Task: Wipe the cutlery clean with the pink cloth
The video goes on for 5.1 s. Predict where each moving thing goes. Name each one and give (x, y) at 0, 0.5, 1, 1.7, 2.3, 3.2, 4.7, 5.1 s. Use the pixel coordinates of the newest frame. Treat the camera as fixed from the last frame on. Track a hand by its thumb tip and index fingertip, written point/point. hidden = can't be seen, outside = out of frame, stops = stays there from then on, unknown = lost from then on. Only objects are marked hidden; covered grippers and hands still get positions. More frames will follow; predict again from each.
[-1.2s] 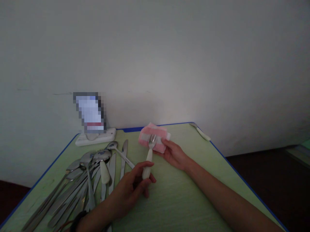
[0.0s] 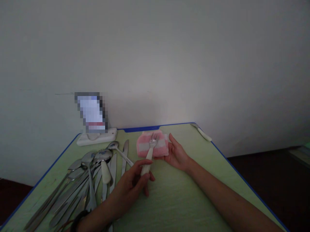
small fork with cream handle: (150, 154) (151, 154) (152, 154) (154, 160) (151, 157) (154, 161) stops
pink and white striped cloth: (153, 144) (158, 140) (160, 138) (158, 142) (161, 137) (159, 141) (157, 145) (157, 145)
left hand: (149, 173)/(151, 163) (148, 172)/(151, 163) (144, 171)/(150, 160) (153, 181)/(156, 172) (152, 178)/(151, 170) (154, 186)/(157, 175) (154, 190)/(158, 179) (155, 189)/(158, 179)
right hand: (169, 133)/(154, 140) (167, 136)/(161, 137) (164, 140)/(160, 139) (159, 146)/(158, 144) (168, 133)/(162, 135) (162, 138)/(158, 140) (158, 147)/(156, 144) (158, 147)/(156, 145)

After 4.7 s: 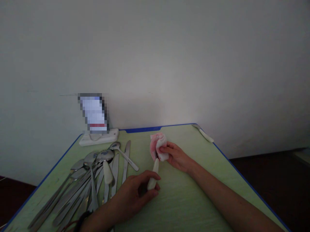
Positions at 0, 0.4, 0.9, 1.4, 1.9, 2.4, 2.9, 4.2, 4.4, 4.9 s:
left hand: (157, 191)/(160, 181) (157, 191)/(160, 181) (157, 191)/(160, 182) (157, 191)/(160, 182) (157, 191)/(160, 182) (151, 176)/(152, 162) (155, 181)/(157, 168) (153, 178)/(154, 195) (153, 184)/(156, 194) (155, 185)/(158, 189)
right hand: (160, 148)/(158, 146) (160, 149)/(158, 146) (160, 148)/(159, 146) (160, 148)/(159, 147) (160, 150)/(158, 146) (160, 147)/(159, 145) (161, 151)/(160, 146) (161, 146)/(158, 147) (161, 145)/(158, 146) (164, 140)/(160, 145)

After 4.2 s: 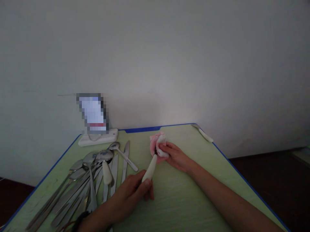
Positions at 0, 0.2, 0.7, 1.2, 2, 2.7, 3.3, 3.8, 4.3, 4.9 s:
small fork with cream handle: (154, 160) (154, 161) (156, 161) (152, 158) (147, 145) (146, 146) (142, 143) (142, 149) (144, 151) (146, 152)
pink and white striped cloth: (159, 146) (159, 146) (159, 143) (158, 141) (152, 134) (149, 135) (150, 133) (141, 137) (144, 139) (144, 141)
left hand: (152, 178)/(153, 194) (151, 183)/(155, 194) (154, 185)/(157, 189) (149, 177)/(150, 159) (141, 160)/(144, 152) (142, 162)/(146, 156) (135, 160)/(141, 148) (143, 167)/(148, 156) (144, 169)/(147, 168) (146, 172)/(149, 170)
right hand: (160, 145)/(157, 147) (160, 145)/(157, 146) (163, 140)/(159, 144) (166, 138)/(160, 138) (157, 134)/(152, 132) (153, 137)/(150, 134) (159, 131)/(154, 131) (158, 132)/(152, 132) (154, 138)/(151, 135) (152, 141)/(149, 136)

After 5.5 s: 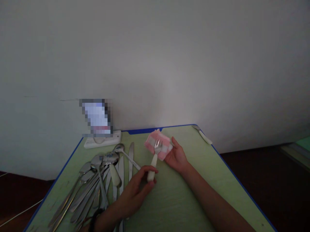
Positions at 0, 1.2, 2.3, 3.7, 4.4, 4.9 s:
small fork with cream handle: (155, 160) (154, 158) (154, 157) (157, 166) (158, 164) (160, 164)
pink and white striped cloth: (158, 144) (159, 144) (159, 142) (156, 153) (159, 148) (159, 149)
left hand: (153, 181)/(156, 172) (152, 178)/(156, 167) (153, 178)/(156, 167) (156, 186)/(160, 181) (155, 185)/(160, 182) (156, 187)/(162, 183)
right hand: (169, 136)/(159, 137) (167, 140)/(160, 139) (166, 142)/(165, 141) (157, 154)/(156, 154) (158, 151)/(158, 147) (161, 143)/(159, 151)

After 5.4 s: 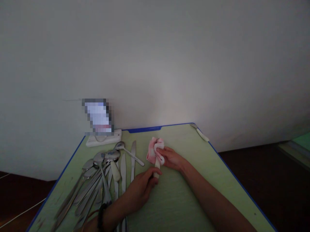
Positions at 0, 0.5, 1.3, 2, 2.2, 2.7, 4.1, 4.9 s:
small fork with cream handle: (158, 159) (160, 156) (151, 158) (154, 151) (153, 163) (153, 175) (150, 154) (143, 150)
pink and white striped cloth: (155, 150) (161, 149) (151, 152) (155, 154) (155, 164) (158, 174) (153, 149) (150, 149)
left hand: (155, 178)/(160, 174) (155, 176)/(155, 177) (149, 178)/(148, 179) (143, 170)/(142, 173) (138, 163)/(139, 172) (143, 170)/(138, 184) (144, 165)/(150, 168) (140, 163)/(145, 167)
right hand: (157, 149)/(153, 150) (161, 145)/(158, 149) (149, 153)/(148, 155) (153, 150)/(153, 158) (153, 160)/(155, 168) (155, 173)/(160, 176) (157, 149)/(153, 149) (154, 150)/(147, 151)

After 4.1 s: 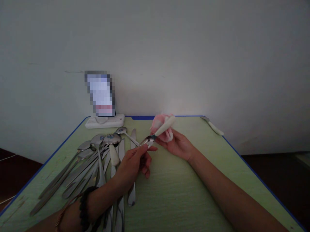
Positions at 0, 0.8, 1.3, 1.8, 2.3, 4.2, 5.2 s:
small fork with cream handle: (158, 132) (150, 125) (153, 134) (152, 140) (152, 142) (161, 146) (164, 157)
pink and white striped cloth: (162, 128) (158, 127) (149, 135) (149, 138) (152, 138) (165, 130) (165, 133)
left hand: (151, 143)/(156, 149) (146, 140)/(151, 147) (158, 153)/(157, 163) (155, 155)/(155, 168) (157, 158)/(158, 170) (164, 152)/(162, 160) (167, 162)/(168, 168)
right hand: (167, 127)/(162, 128) (164, 127)/(154, 129) (156, 139)/(153, 140) (149, 140)/(149, 141) (150, 141)/(150, 137) (166, 128)/(164, 131) (165, 127)/(161, 133)

